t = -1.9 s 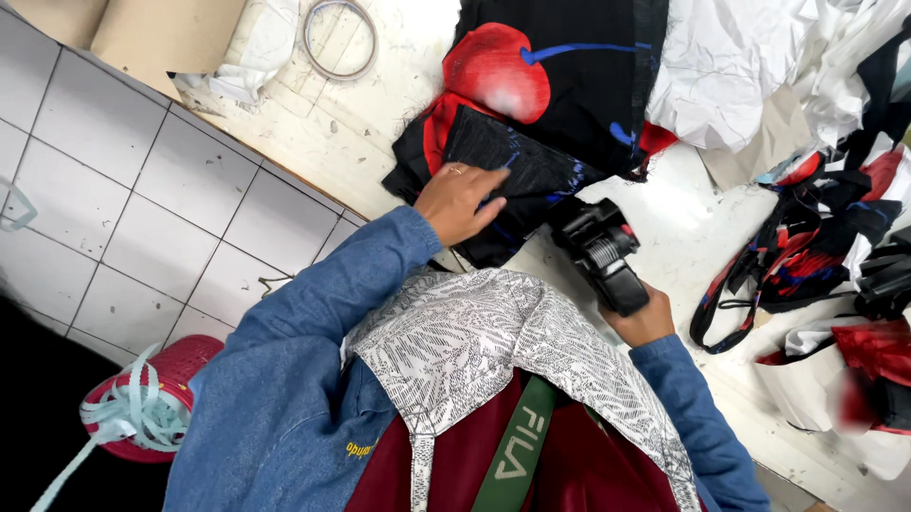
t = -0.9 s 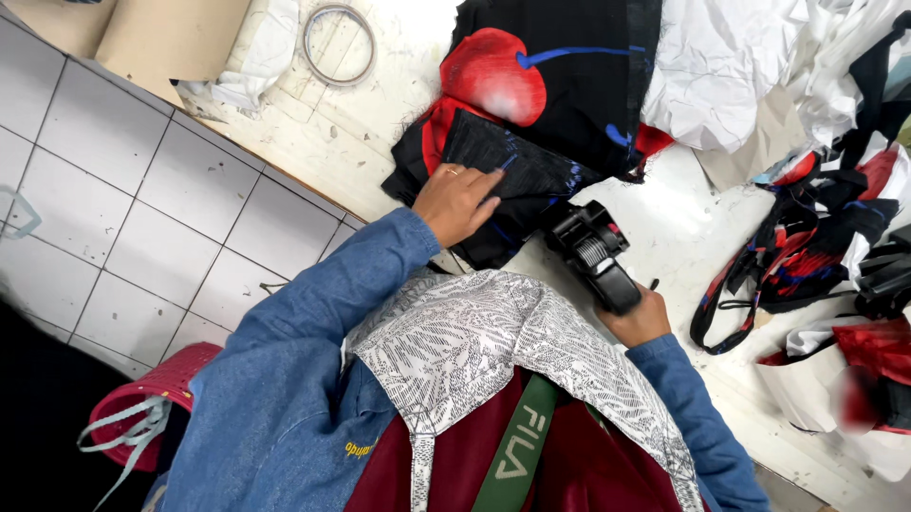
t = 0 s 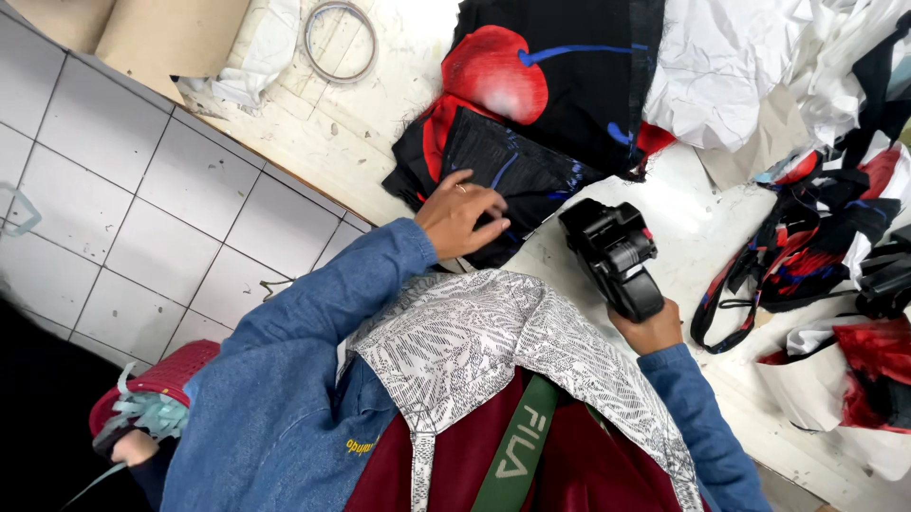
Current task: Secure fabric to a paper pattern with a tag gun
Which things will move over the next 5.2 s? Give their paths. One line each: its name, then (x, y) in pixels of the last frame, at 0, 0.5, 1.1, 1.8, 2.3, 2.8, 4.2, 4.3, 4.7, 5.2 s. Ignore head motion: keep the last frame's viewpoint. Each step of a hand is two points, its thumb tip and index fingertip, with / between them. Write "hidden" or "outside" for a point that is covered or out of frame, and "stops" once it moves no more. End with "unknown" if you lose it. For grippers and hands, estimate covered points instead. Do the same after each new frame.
black handheld label gun: (612, 256) (608, 256) (586, 252) (635, 260) (637, 260) (634, 261) (636, 260) (625, 257) stops
left hand: (504, 225)/(498, 210) (497, 209)/(497, 192) (484, 180)/(490, 161) (500, 228)/(499, 215) (497, 234)/(498, 219) (502, 238)/(500, 222) (496, 232)/(493, 218) (497, 223)/(494, 208) (498, 229)/(496, 219) (500, 230)/(498, 220)

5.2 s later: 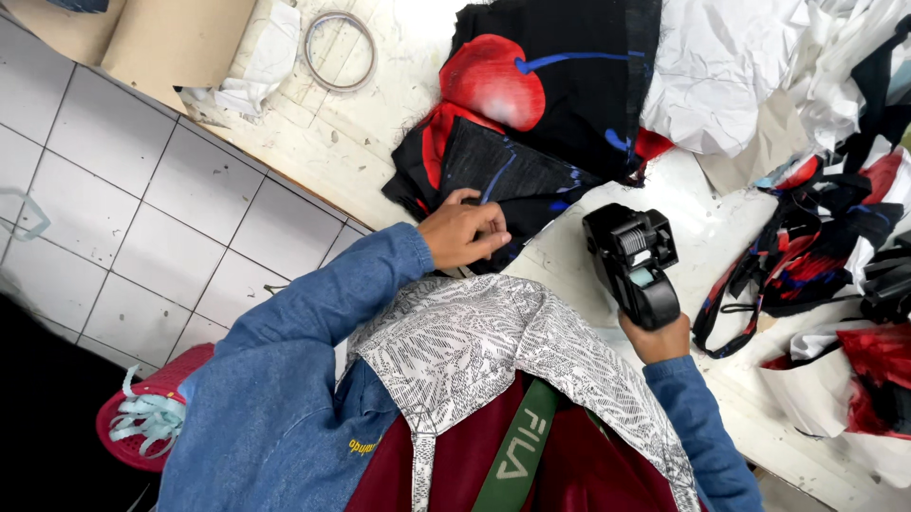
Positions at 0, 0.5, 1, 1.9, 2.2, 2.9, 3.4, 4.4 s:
black handheld label gun: (632, 262) (632, 260) (663, 270) (588, 258) (650, 267) (593, 260) stops
left hand: (503, 235)/(501, 224) (505, 236)/(500, 228) (505, 257)/(501, 245) (476, 186)/(482, 166) (503, 249)/(499, 236) (490, 203)/(494, 183) (491, 203)/(495, 178) (489, 202)/(494, 172)
right hand: (614, 314)/(629, 311) (612, 309)/(627, 303) (634, 317)/(655, 303) (586, 313)/(607, 305) (631, 311)/(645, 314) (591, 313)/(607, 302) stops

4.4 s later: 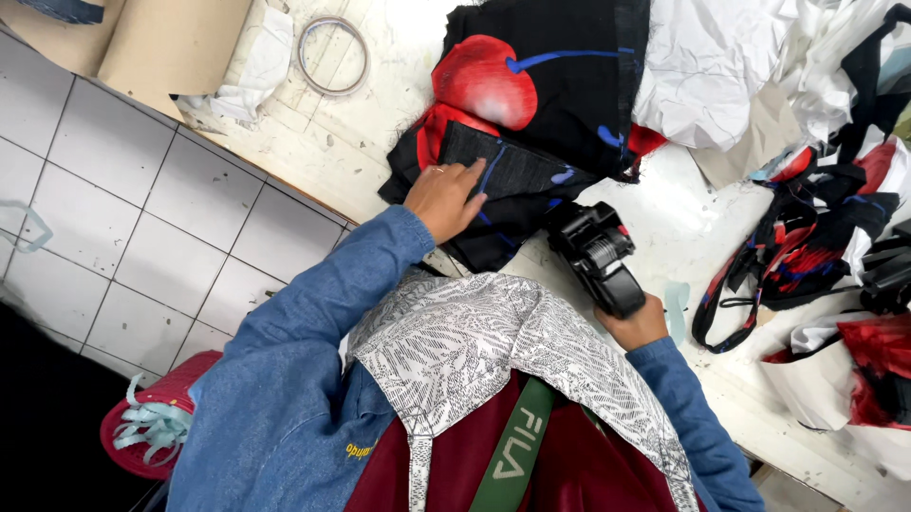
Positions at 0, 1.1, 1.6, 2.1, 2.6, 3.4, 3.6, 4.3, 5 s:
black handheld label gun: (596, 256) (586, 258) (582, 260) (581, 259) (594, 261) (626, 272) (613, 266) (624, 271) (614, 275)
left hand: (486, 200)/(490, 171) (472, 178)/(479, 155) (472, 182)/(479, 158) (479, 182)/(482, 155) (479, 185)/(483, 161) (485, 213)/(489, 203) (502, 219)/(496, 208) (485, 198)/(480, 187) (476, 218)/(475, 209)
right hand: (589, 306)/(606, 296) (586, 313)/(604, 303) (580, 314)/(600, 305) (580, 314)/(598, 305) (585, 314)/(602, 303) (606, 322)/(624, 318) (595, 312)/(612, 307) (601, 317)/(617, 314) (600, 324)/(614, 325)

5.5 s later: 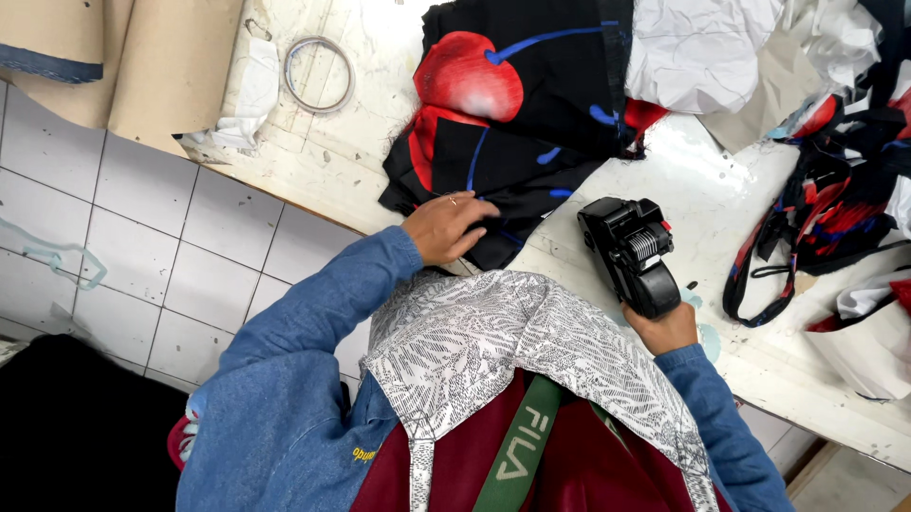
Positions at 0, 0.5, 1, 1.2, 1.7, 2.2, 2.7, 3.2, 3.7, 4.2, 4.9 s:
black handheld label gun: (629, 253) (595, 249) (624, 266) (629, 261) (598, 259) (696, 258) (713, 254) stops
stack of black cherry-print fabric pieces: (508, 128) (507, 128) (510, 125) (508, 126) (507, 126) (517, 112) (506, 87) (517, 93) (527, 82) (535, 86) (521, 93)
left hand: (487, 227)/(496, 209) (484, 248)/(494, 207) (493, 215)/(489, 208) (482, 241)/(507, 223) (480, 245)/(485, 211) (431, 145)/(380, 78) (439, 54)/outside (517, 9)/outside outside (560, 10)/outside (507, 62)/outside
right hand: (621, 307)/(634, 305) (599, 305)/(622, 301) (622, 317)/(643, 315) (623, 313)/(641, 313) (608, 311)/(629, 304) (677, 293)/(724, 274) (577, 52)/outside outside (598, 4)/outside outside (600, 60)/(629, 38)

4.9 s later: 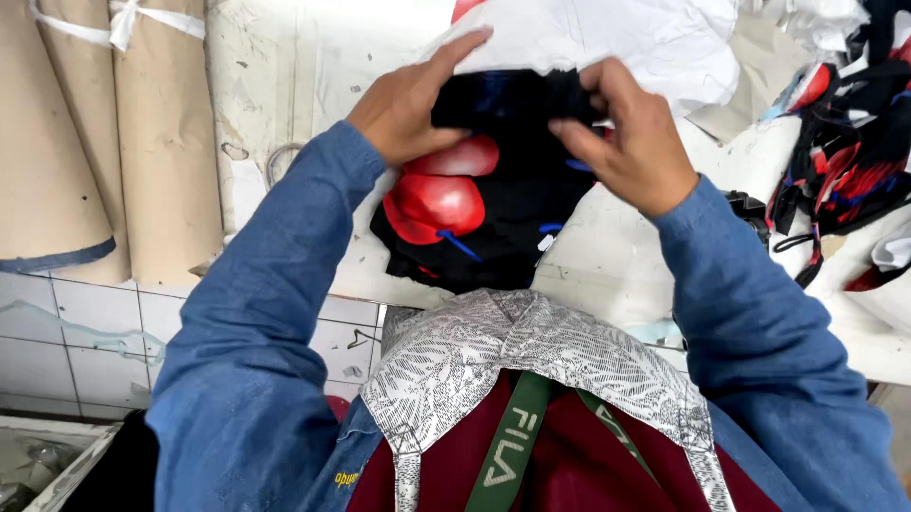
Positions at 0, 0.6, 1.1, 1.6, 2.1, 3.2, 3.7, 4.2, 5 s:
black handheld label gun: (743, 222) (743, 222) (743, 222) (743, 222) (743, 222) (715, 267) (679, 296) stops
stack of black cherry-print fabric pieces: (487, 178) (499, 212) (487, 218) (482, 221) (491, 208) (494, 225) (476, 227) (458, 223) (467, 216)
left hand: (467, 143)/(486, 44) (455, 308)/(486, 240) (405, 251)/(433, 226) (465, 235)/(431, 182) (469, 225)/(472, 188) (470, 289)/(468, 266) (390, 281)/(361, 256) (384, 261)/(333, 234) (366, 232)/(309, 200)
right hand: (557, 131)/(580, 107) (522, 286)/(512, 267) (536, 284)/(534, 261) (509, 197)/(511, 170) (541, 244)/(526, 223) (695, 321)/(730, 297) (477, 262)/(455, 241) (487, 192)/(492, 164) (472, 247)/(463, 221)

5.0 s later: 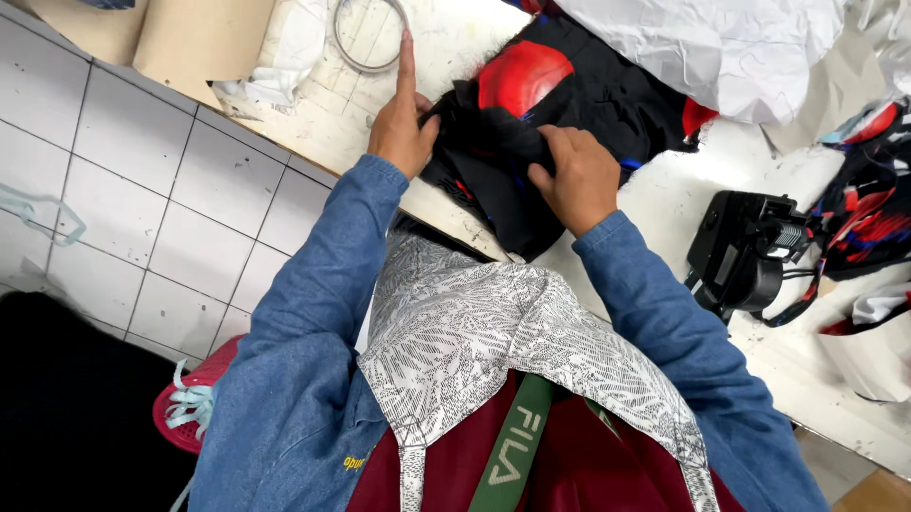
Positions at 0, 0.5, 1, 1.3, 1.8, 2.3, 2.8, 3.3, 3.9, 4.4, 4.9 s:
black handheld label gun: (742, 256) (742, 256) (747, 264) (683, 270) (629, 267) (623, 276) (611, 268) (623, 269) (649, 276) (655, 278) (631, 269)
stack of black cherry-print fabric pieces: (552, 128) (570, 137) (569, 137) (568, 132) stops
left hand: (432, 116)/(401, 41) (540, 186)/(564, 147) (545, 221)/(573, 185) (537, 189)/(562, 146) (515, 188)/(560, 164) (546, 162)/(567, 136) (542, 165)/(554, 156) (550, 195)/(558, 174) (554, 239)/(550, 225) (550, 207)/(553, 206) (547, 176)/(551, 166)
right hand: (537, 168)/(542, 135) (766, 255)/(815, 237) (692, 298)/(696, 293) (643, 319)/(656, 301) (619, 323)/(636, 315) (618, 330)/(637, 321) (615, 324)/(635, 320) (614, 324)/(633, 315) (639, 325)/(654, 320) (645, 329)/(661, 329) (631, 322)/(650, 314)

